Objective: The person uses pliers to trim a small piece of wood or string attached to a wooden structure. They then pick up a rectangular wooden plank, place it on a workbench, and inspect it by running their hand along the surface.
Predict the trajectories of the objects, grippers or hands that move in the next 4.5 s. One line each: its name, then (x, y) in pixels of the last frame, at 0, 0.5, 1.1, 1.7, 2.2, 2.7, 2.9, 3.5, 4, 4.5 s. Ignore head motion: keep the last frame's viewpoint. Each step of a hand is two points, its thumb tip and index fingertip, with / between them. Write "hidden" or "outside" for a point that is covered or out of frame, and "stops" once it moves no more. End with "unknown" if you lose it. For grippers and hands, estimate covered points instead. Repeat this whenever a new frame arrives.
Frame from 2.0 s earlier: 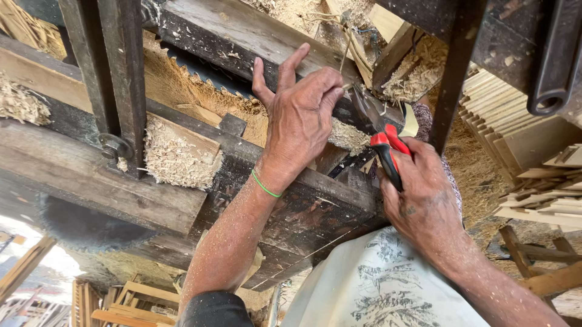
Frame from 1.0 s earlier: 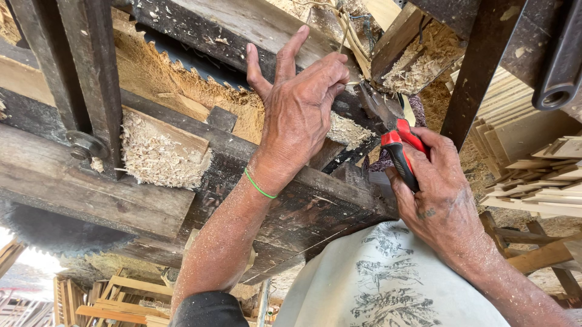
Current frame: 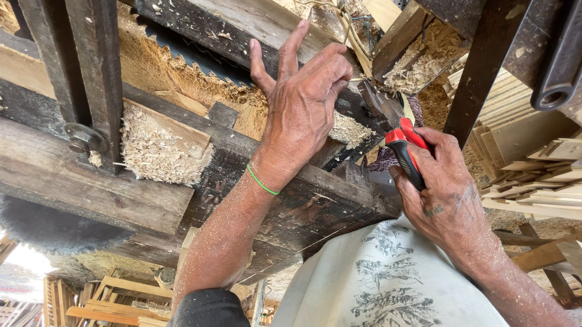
red and black pliers: (399, 131) (400, 131) (400, 130) (402, 131) (402, 128) (403, 128) (402, 129) (410, 150) (452, 156) (414, 145)
thin pale wire: (355, 80) (356, 80) (356, 79) (357, 82) (358, 79) (357, 78) (355, 79) (364, 97) stops
left hand: (347, 84)/(350, 80) (346, 82)/(349, 79) (349, 81)/(352, 78) (348, 81)/(354, 81) (349, 84)/(353, 79) (348, 83)/(351, 78) (348, 82)/(351, 79) (339, 81)/(363, 77) (331, 84)/(360, 77) (336, 90)/(365, 76)
right hand: (398, 174)/(399, 142) (400, 174)/(402, 143) (401, 173)/(403, 141) (404, 174)/(402, 142) (402, 171)/(405, 140) (402, 172)/(407, 139) (400, 168)/(407, 139) (428, 194)/(424, 219) (439, 200)/(447, 187) (406, 183)/(413, 163)

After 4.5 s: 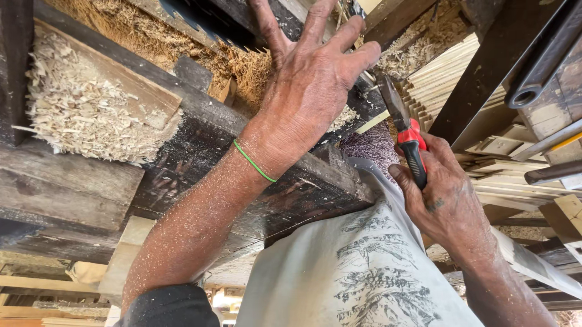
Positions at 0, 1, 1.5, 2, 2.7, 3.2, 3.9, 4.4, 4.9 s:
red and black pliers: (406, 132) (405, 135) (405, 132) (408, 132) (400, 136) (390, 145) (398, 136) (403, 140) (407, 145)
thin pale wire: (370, 78) (366, 81) (366, 80) (366, 80) (366, 80) (367, 84) (375, 73) (378, 80) (385, 84)
left hand: (336, 61)/(371, 49) (336, 67)/(368, 57) (336, 63)/(369, 53) (335, 65)/(369, 53) (338, 62)/(369, 53) (348, 58)/(371, 54) (352, 55)/(373, 52) (354, 63)/(374, 62) (363, 72)/(372, 72)
right hand: (395, 171)/(402, 151) (396, 175)/(406, 144) (396, 173)/(406, 146) (399, 174)/(410, 146) (392, 173)/(399, 164) (421, 173)/(411, 214) (413, 189)/(396, 204) (401, 185)/(411, 195) (402, 188)/(397, 169)

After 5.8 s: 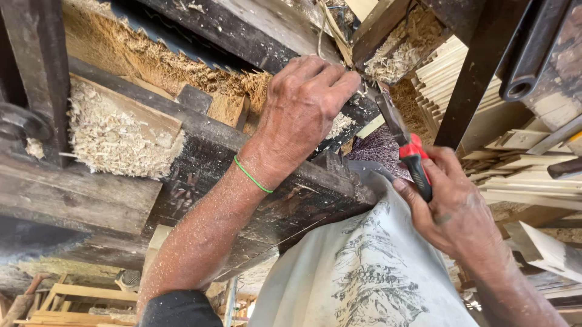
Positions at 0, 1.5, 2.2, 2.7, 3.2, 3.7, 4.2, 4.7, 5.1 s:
red and black pliers: (408, 145) (418, 129) (407, 151) (382, 119) (388, 113) (384, 123) (448, 135) (441, 139) (489, 112)
thin pale wire: (362, 89) (352, 99) (355, 85) (348, 62) (351, 58) (365, 64) (359, 58) (351, 49) (356, 48)
left hand: (341, 79)/(349, 74) (335, 87)/(345, 81) (338, 69)/(346, 74) (342, 65)/(343, 57) (340, 60)/(344, 53) (354, 67)/(352, 58) (347, 57)/(343, 64) (341, 46)/(345, 57) (345, 47)/(345, 56)
right hand: (397, 183)/(409, 158) (460, 161)/(449, 131) (389, 188)/(393, 167) (372, 156)/(382, 126) (382, 153)/(397, 119) (397, 169)/(359, 150) (457, 169)/(456, 148) (421, 198)/(421, 203) (446, 162)/(441, 172)

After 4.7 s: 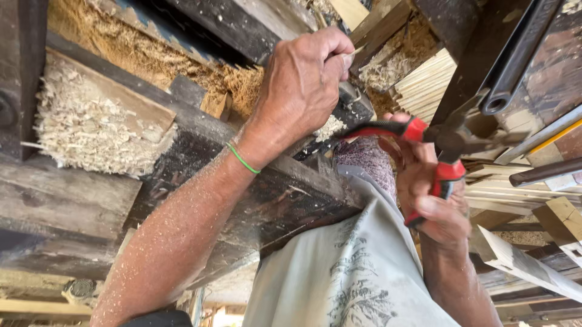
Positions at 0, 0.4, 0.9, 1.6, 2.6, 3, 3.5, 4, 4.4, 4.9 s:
red and black pliers: (441, 145) (493, 121) (381, 112) (383, 105) (386, 118) (397, 124) (382, 88) (384, 110) (387, 120) (400, 136)
thin pale wire: (355, 54) (360, 53) (363, 69) (364, 71) (363, 86) (365, 89) (365, 81) (364, 72) (363, 64) (361, 93)
left hand: (346, 50)/(348, 61) (349, 51)/(348, 61) (353, 66)/(351, 66) (359, 71)/(356, 65) (358, 82)/(350, 89) (346, 77)/(346, 86) (345, 65)/(352, 72) (348, 66)/(348, 72) (355, 59)/(356, 63) (357, 90)/(352, 87)
right hand: (423, 203)/(419, 208) (451, 167)/(444, 177) (359, 151)/(371, 117) (364, 135)/(375, 118) (376, 155)/(365, 142) (402, 138)/(395, 171) (375, 116)/(385, 94) (367, 149)/(371, 125) (369, 151)/(381, 125) (382, 166)/(381, 146)

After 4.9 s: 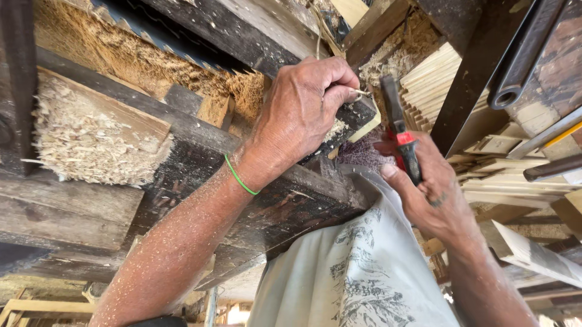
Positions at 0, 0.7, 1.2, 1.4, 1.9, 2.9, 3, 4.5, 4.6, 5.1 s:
red and black pliers: (402, 134) (403, 153) (400, 147) (398, 158) (389, 168) (377, 181) (373, 183) (406, 174) (405, 174) (393, 175)
thin pale wire: (358, 92) (350, 113) hidden hidden hidden (332, 104) (327, 100) (345, 116) (343, 116) (341, 120)
left hand: (354, 89)/(348, 86) (331, 104)/(341, 102) (336, 106)/(341, 102) (341, 105)/(343, 101) (338, 109)/(337, 105) (329, 88)/(337, 84) (331, 92)/(339, 88) (342, 93)/(347, 92) stops
right hand: (384, 166)/(383, 145) (408, 187)/(418, 158) (412, 184)/(421, 158) (395, 191)/(399, 191) (378, 200)/(400, 199) (379, 218)/(385, 192) (378, 217)/(383, 195) (402, 208)/(420, 183) (401, 208)/(418, 184) (396, 207)/(405, 191)

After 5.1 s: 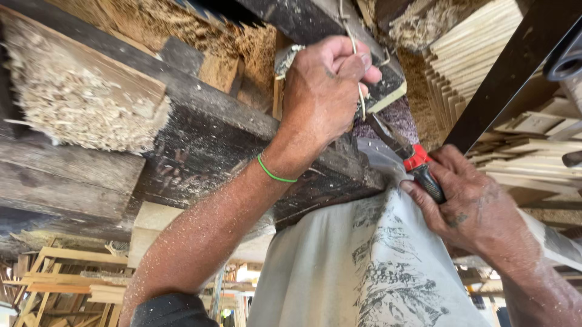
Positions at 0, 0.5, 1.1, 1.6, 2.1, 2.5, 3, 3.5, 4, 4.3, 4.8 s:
red and black pliers: (412, 155) (460, 221) (434, 163) (431, 148) (438, 139) (433, 148) (434, 145) (439, 143) (427, 112) (438, 116) (428, 103)
thin pale wire: (360, 91) (342, 46) (378, 85) (428, 66) (422, 69) (418, 71) (414, 73) (417, 76) (421, 27) (421, 31) (418, 23)
left hand: (361, 57)/(367, 55) (343, 49)/(359, 51) (359, 85)/(376, 83) (411, 78)/(409, 75) (406, 77)/(407, 69) (400, 74)/(402, 71) (393, 76)/(395, 74) (388, 78)/(398, 74) (405, 43)/(408, 26) (410, 46)/(410, 25) (409, 34)/(407, 16)
right hand: (412, 191)/(424, 174) (467, 238)/(456, 257) (420, 194)/(420, 179) (414, 188)/(414, 164) (429, 176)/(429, 160) (432, 190)/(421, 179) (431, 187)/(424, 178) (433, 182)/(434, 185) (403, 153)/(400, 132) (409, 149)/(423, 112) (392, 139)/(408, 106)

